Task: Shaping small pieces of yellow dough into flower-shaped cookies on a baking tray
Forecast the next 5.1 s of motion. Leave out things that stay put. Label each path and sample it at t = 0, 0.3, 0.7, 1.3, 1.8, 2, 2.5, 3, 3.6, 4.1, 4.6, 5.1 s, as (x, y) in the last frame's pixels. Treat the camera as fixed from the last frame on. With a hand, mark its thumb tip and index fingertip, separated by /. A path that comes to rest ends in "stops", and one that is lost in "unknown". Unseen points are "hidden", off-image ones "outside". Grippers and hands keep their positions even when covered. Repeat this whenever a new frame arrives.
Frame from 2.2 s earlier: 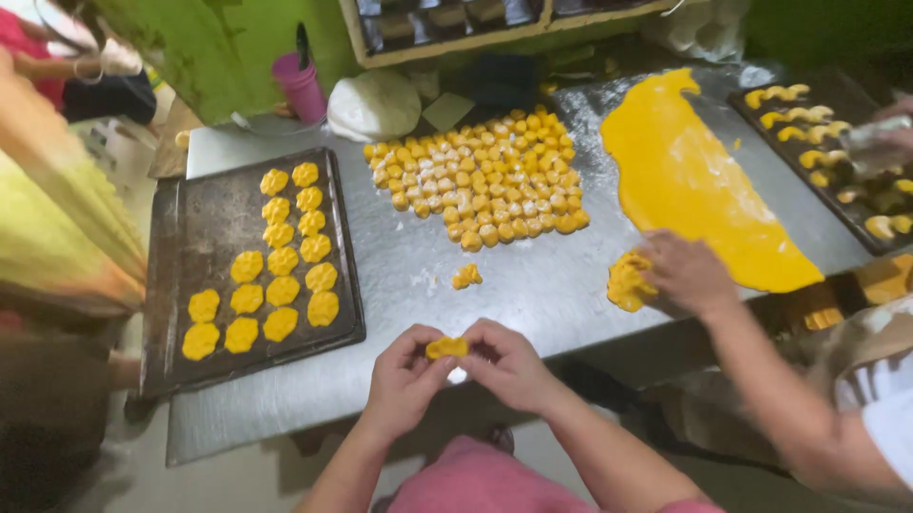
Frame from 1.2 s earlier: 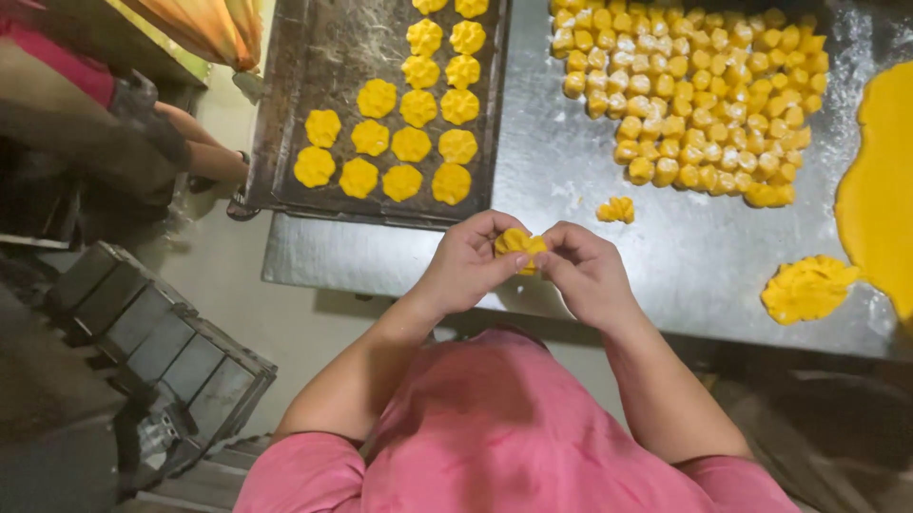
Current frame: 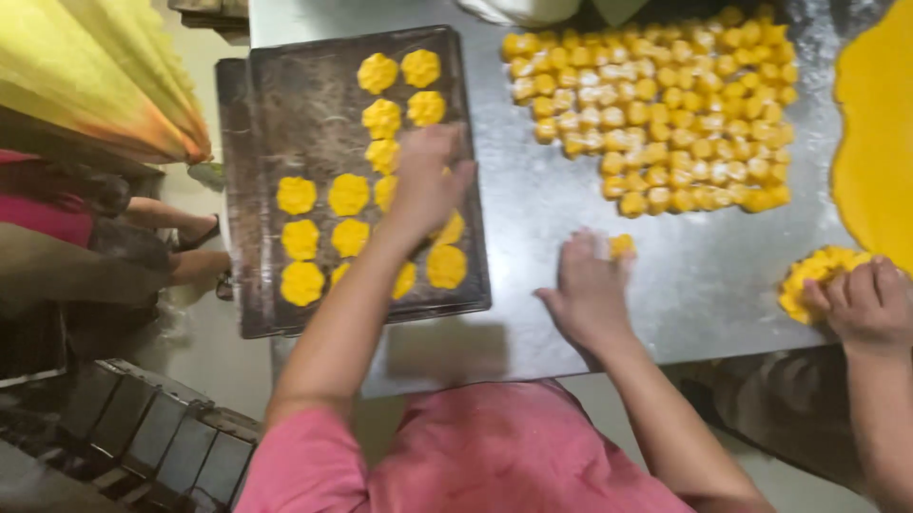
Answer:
yellow dough piece: hidden (538, 121) (597, 231) (606, 293) (564, 337) (559, 342) (594, 336) (613, 309) (538, 303) (437, 286) (321, 163) (342, 141)
left hand: (465, 159)/(459, 132) (544, 128)/(526, 124) (597, 239)/(578, 208) (608, 304)/(600, 268) (561, 347)/(561, 313) (557, 353)/(557, 321) (588, 345)/(581, 305) (610, 321)/(597, 289) (546, 312)/(530, 273) (444, 299)/(436, 271) (333, 169)/(323, 141) (367, 148)/(341, 114)
right hand: (538, 285)/(569, 238) (545, 290)/(560, 238) (626, 263)/(635, 239) (606, 299)/(606, 284) (577, 338)/(576, 332) (570, 359)/(574, 336) (602, 346)/(602, 332) (633, 315)/(624, 302) (557, 312)/(549, 292) (453, 305)/(456, 292) (486, 322)/(492, 278) (622, 336)/(618, 300)

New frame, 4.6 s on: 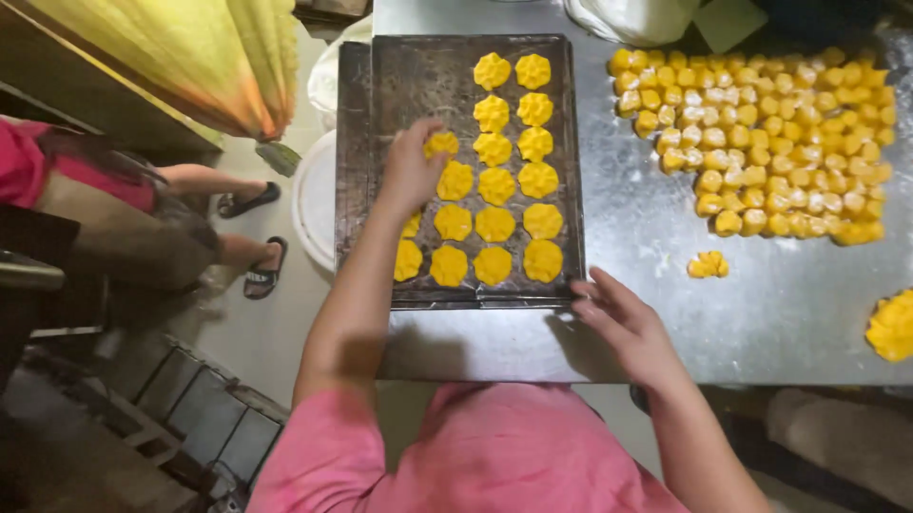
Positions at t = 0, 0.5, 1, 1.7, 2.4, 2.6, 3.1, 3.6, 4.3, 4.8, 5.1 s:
yellow dough piece: (441, 144) (468, 126) (463, 143) stops
yellow dough piece: hidden hidden hidden hidden (660, 366) (662, 365) (685, 352) (689, 339) (697, 304) (573, 292) (590, 294)
left hand: (446, 152)/(441, 125) (475, 137)/(458, 102) (657, 184)/(657, 172) (709, 290)/(705, 291) (660, 378)/(659, 334) (668, 378)/(664, 349) (702, 370)/(698, 340) (718, 365)/(704, 336) (711, 320)/(695, 289) (601, 316)/(585, 296) (614, 311)/(602, 287)
right hand: (586, 312)/(592, 272) (710, 346)/(705, 311) (740, 325)/(736, 291) (731, 323)/(756, 279) (653, 398)/(658, 365) (664, 389)/(673, 368) (712, 376)/(715, 357) (732, 355)/(728, 346) (699, 335)/(713, 344) unknown

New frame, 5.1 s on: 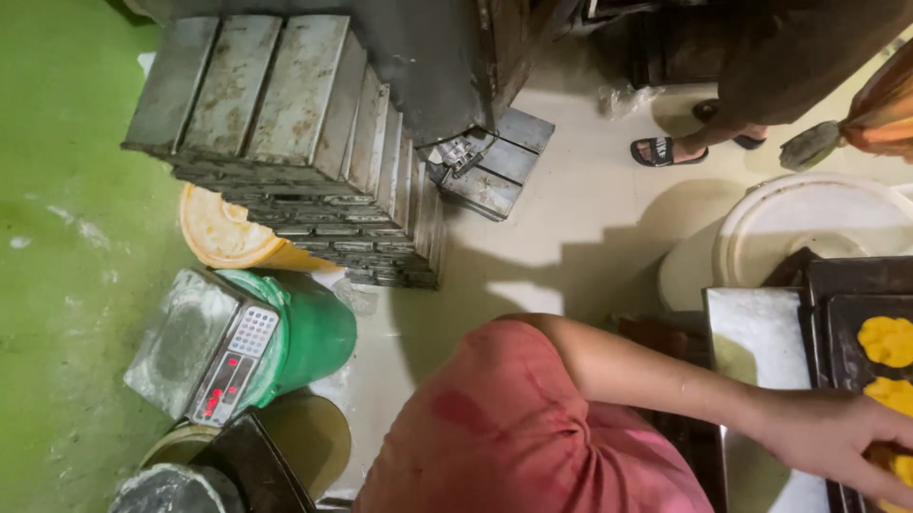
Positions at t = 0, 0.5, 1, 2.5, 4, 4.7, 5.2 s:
yellow dough piece: (902, 467) (871, 422) (875, 447) outside stops
yellow dough piece: hidden hidden hidden outside (659, 507) outside outside
left hand: (906, 503)/outside (862, 439)/(896, 414) (862, 463)/(872, 425) outside (650, 495)/(691, 429) outside/(764, 499) outside

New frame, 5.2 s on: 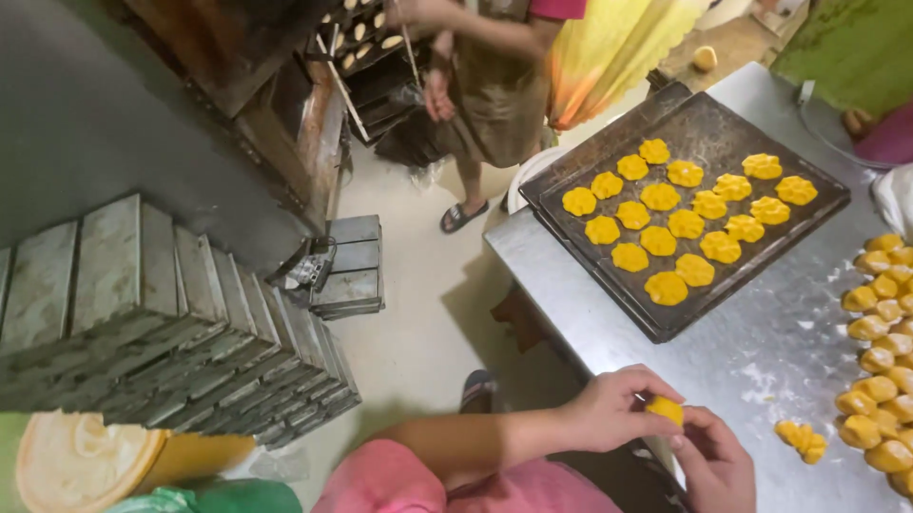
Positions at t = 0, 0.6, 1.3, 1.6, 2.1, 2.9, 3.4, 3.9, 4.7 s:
yellow dough piece: (663, 412) (652, 361) (681, 395) (702, 413) (705, 432) (669, 291) (655, 236) (680, 138) (674, 126)
left hand: (674, 426)/(679, 400) (662, 388)/(679, 372) (687, 420)/(705, 396) (713, 438)/(722, 416) (711, 445)/(716, 424) (660, 324)/(678, 304) (648, 267)/(656, 258) (677, 155)/(683, 139) (822, 336)/(833, 335)
right hand: (668, 436)/(672, 414) (675, 407)/(690, 386) (708, 436)/(723, 426) (726, 450)/(731, 430) (721, 465)/(733, 445) (675, 327)/(673, 320) (655, 280)/(663, 271) (665, 309)/(710, 308) (788, 477)/(794, 463)

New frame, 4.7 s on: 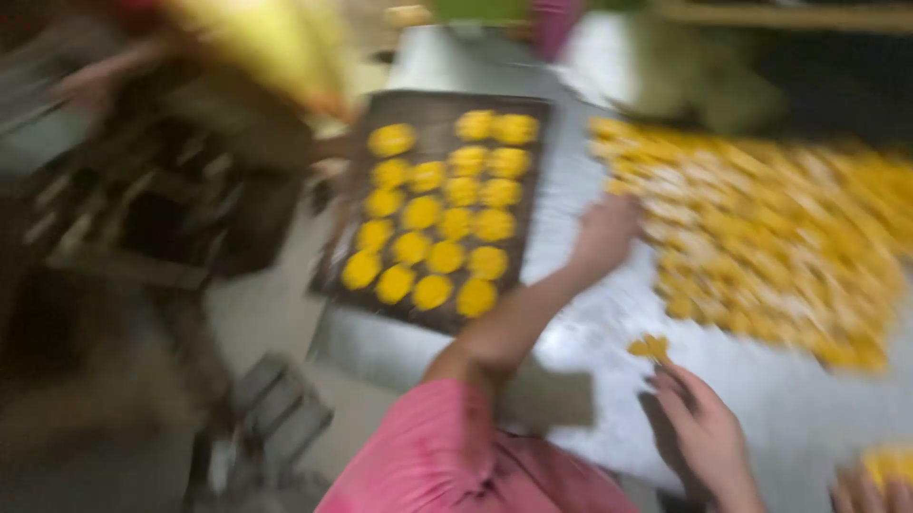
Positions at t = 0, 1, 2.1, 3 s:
yellow dough piece: (619, 190) (575, 362) (574, 481) (465, 416)
left hand: (629, 224)/(636, 216) (573, 377)/(593, 337) outside/(583, 477) (458, 433)/(467, 409)
right hand: (664, 389)/(667, 365) (560, 372)/(582, 322) (587, 479)/(589, 463) (475, 447)/(493, 411)

